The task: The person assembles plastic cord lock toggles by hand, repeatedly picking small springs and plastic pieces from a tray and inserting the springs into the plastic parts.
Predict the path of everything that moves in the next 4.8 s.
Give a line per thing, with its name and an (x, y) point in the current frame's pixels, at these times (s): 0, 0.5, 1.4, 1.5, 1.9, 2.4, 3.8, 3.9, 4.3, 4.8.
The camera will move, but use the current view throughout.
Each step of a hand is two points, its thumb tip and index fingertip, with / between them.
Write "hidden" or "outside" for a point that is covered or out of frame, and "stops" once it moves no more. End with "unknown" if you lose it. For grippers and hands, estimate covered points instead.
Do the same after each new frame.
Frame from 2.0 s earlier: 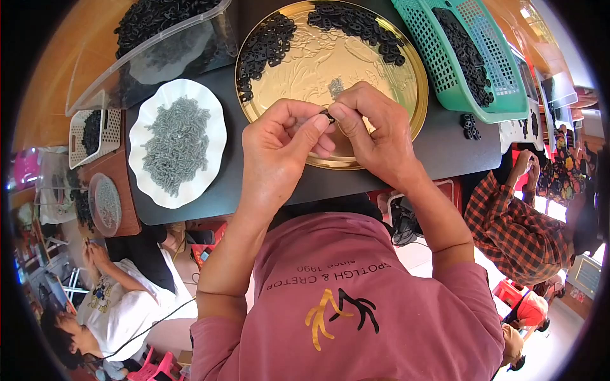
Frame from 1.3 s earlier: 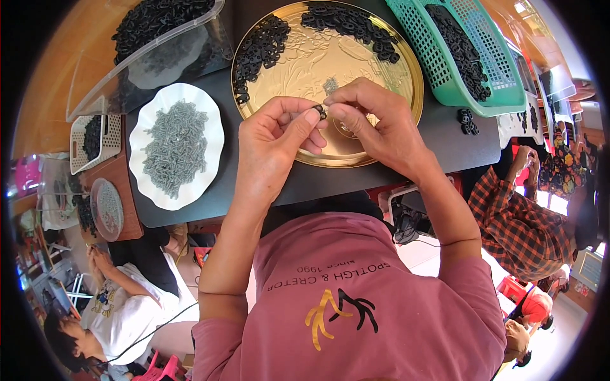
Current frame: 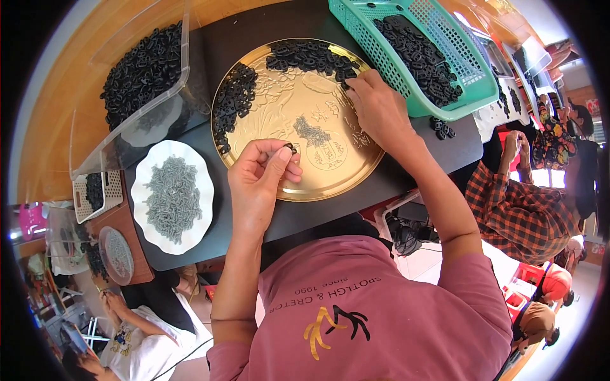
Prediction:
small black cord lock plunger: (290, 148) (290, 148) (289, 150) (289, 150) (299, 148) (295, 159) (300, 148) (299, 148) (298, 148) (290, 149)
black oval cord lock housing: (345, 86) (337, 97) (332, 92) (332, 92) (317, 107) (310, 124) (311, 137) (310, 136) (304, 142) (291, 143)
right hand: (352, 94)/(352, 86) (342, 101)/(341, 92) (334, 95)/(333, 87) (335, 96)/(332, 87) (325, 108)/(316, 102) (324, 129)/(308, 115) (320, 142)/(310, 126) (319, 142)/(309, 125) (314, 145)/(304, 132) (303, 147)/(292, 136)

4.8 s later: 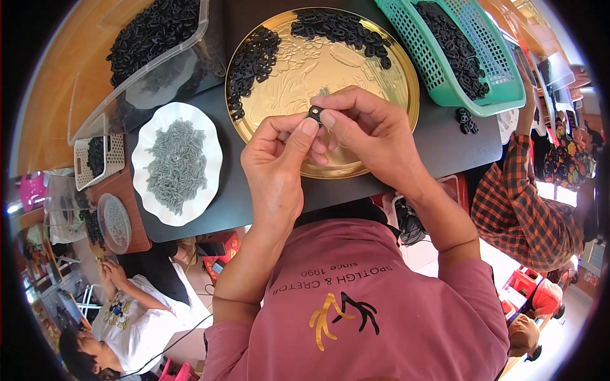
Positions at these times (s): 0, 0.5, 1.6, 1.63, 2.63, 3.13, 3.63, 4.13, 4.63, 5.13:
small black cord lock plunger: (314, 120) (321, 147) (311, 146) (311, 145) hidden hidden hidden hidden hidden hidden
black oval cord lock housing: (315, 113) (321, 141) (311, 142) (311, 141) hidden hidden hidden hidden hidden hidden
small black cord lock plunger: hidden hidden hidden hidden hidden (266, 82) (280, 88) (294, 71) (319, 143) (311, 169)
left hand: (308, 125)/(312, 120) (337, 157)/(328, 129) (325, 149)/(316, 130) (326, 149)/(316, 128) (319, 141)/(314, 135) (320, 141)/(315, 135) (320, 142)/(315, 136) (280, 111)/(275, 102) (312, 154)/(305, 139) (311, 179)/(311, 164)
right hand: (329, 119)/(317, 106) (335, 130)/(320, 113) (328, 132)/(327, 147) (328, 131)/(327, 146) (320, 54)/(315, 50) (277, 83)/(278, 79) (287, 84)/(290, 78) (301, 71)/(304, 69) (331, 150)/(322, 133) (331, 176)/(319, 161)

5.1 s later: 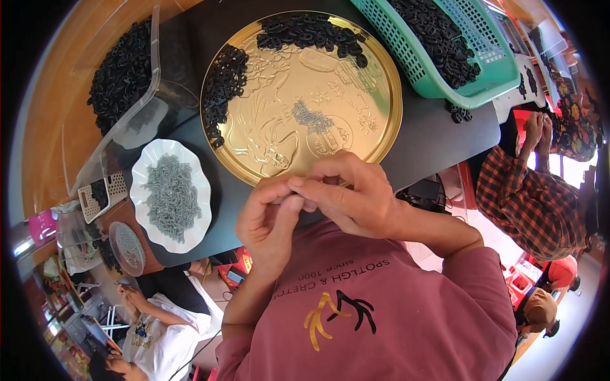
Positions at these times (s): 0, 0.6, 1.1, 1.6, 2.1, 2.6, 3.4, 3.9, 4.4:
small black cord lock plunger: (294, 191) hidden hidden hidden (284, 174) (273, 168) (272, 160) stops
left hand: (296, 200)/(293, 186) (318, 213)/(327, 201) (323, 201)/(327, 193) (322, 200)/(331, 191) (273, 178)/(279, 171) (264, 171)/(264, 160) (267, 167)/(267, 153) stops
right hand: (315, 194)/(297, 186) (337, 206)/(332, 199) (347, 218)/(336, 205) (339, 201)/(331, 184) (328, 121)/(320, 112) (340, 107)/(321, 95) (341, 92)/(336, 87) (320, 87)/(325, 81) (331, 79)/(331, 73)

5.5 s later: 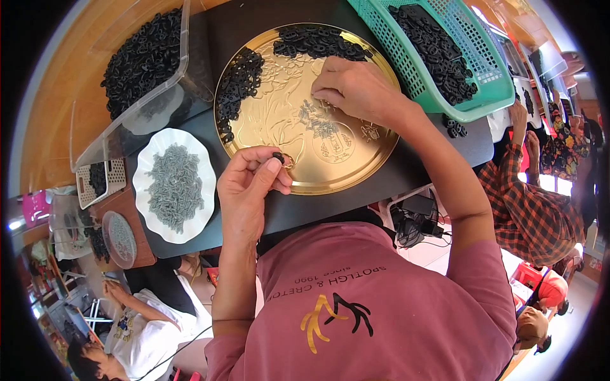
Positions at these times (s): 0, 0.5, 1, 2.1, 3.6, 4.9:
small black cord lock plunger: (278, 157) (279, 153) hidden (286, 128) (299, 131) (300, 138)
left hand: (273, 162)/(275, 150) (272, 157)/(275, 148) (278, 137)/(281, 125) (281, 131)/(283, 124) (289, 134)/(292, 130) (294, 142)/(297, 137)
right hand: (324, 94)/(322, 92) (324, 90)/(329, 85) (317, 121)/(309, 111) (322, 121)/(309, 120) (304, 122)/(310, 123) (314, 138)/(316, 131)

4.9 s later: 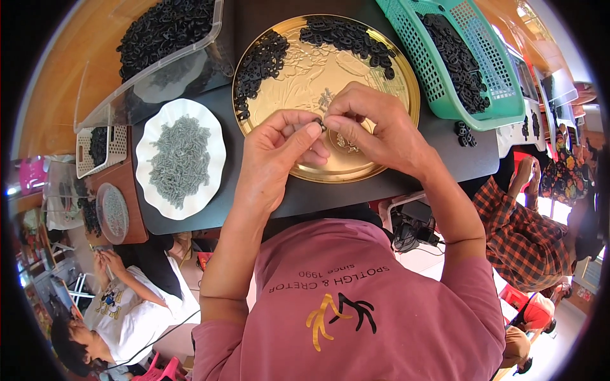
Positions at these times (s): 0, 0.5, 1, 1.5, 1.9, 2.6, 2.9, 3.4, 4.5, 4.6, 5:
small black cord lock plunger: (319, 124) (325, 143) (330, 145) (322, 126) (322, 130) (316, 120) (308, 121) (305, 123) (309, 124) stops
small metal spring: hidden (329, 140) (336, 142) (332, 118) (328, 126) hidden hidden hidden (317, 121) stops
black oval cord lock housing: hidden hidden hidden hidden hidden hidden (362, 67) (354, 70) (328, 96) (326, 96) (325, 103)
left hand: (313, 127)/(315, 122) (320, 146)/(320, 144) (326, 148)/(325, 146) (316, 127)/(318, 125) (320, 134)/(319, 130) (314, 124)/(313, 121) (306, 125)/(305, 122) (302, 126)/(301, 122) (305, 128)/(305, 118) stops
right hand: (334, 125)/(336, 119) (344, 149)/(345, 141) (349, 152)/(349, 144) (343, 126)/(345, 124) (336, 132)/(338, 127) (371, 85)/(371, 82) (370, 86)/(370, 80) (353, 77)/(360, 71) (340, 103)/(331, 88) (340, 104)/(330, 87) (334, 113)/(329, 96)

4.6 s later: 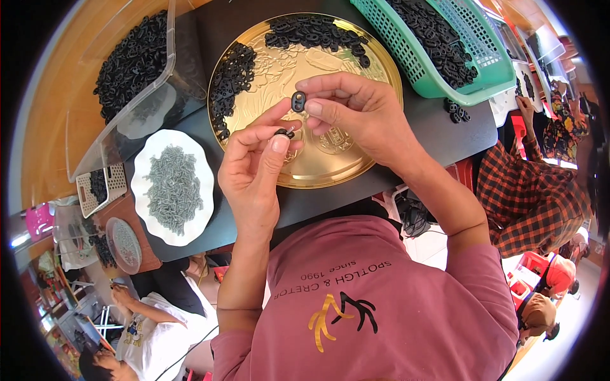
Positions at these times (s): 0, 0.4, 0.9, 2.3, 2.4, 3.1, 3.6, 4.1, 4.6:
small black cord lock plunger: (284, 133) (284, 130) (284, 128) (289, 122) (293, 128) (301, 152) (299, 152) (359, 94) hidden
black oval cord lock housing: (298, 101) (299, 108) (304, 109) (289, 115) (294, 122) (298, 146) (299, 148) (359, 91) hidden
left hand: (280, 139)/(279, 128) (280, 138)/(277, 126) (278, 133)/(277, 126) (286, 128)/(288, 123) (297, 137)/(290, 121) (315, 155)/(298, 140) (314, 154)/(299, 143) (305, 156)/(290, 132) (286, 141)/(282, 139)
right hand: (312, 106)/(301, 90) (309, 116)/(302, 100) (313, 116)/(307, 106) (302, 119)/(299, 111) (306, 118)/(303, 113) (302, 137)/(312, 153) (304, 136)/(315, 153) (378, 85)/(371, 83) (359, 72)/(356, 63)

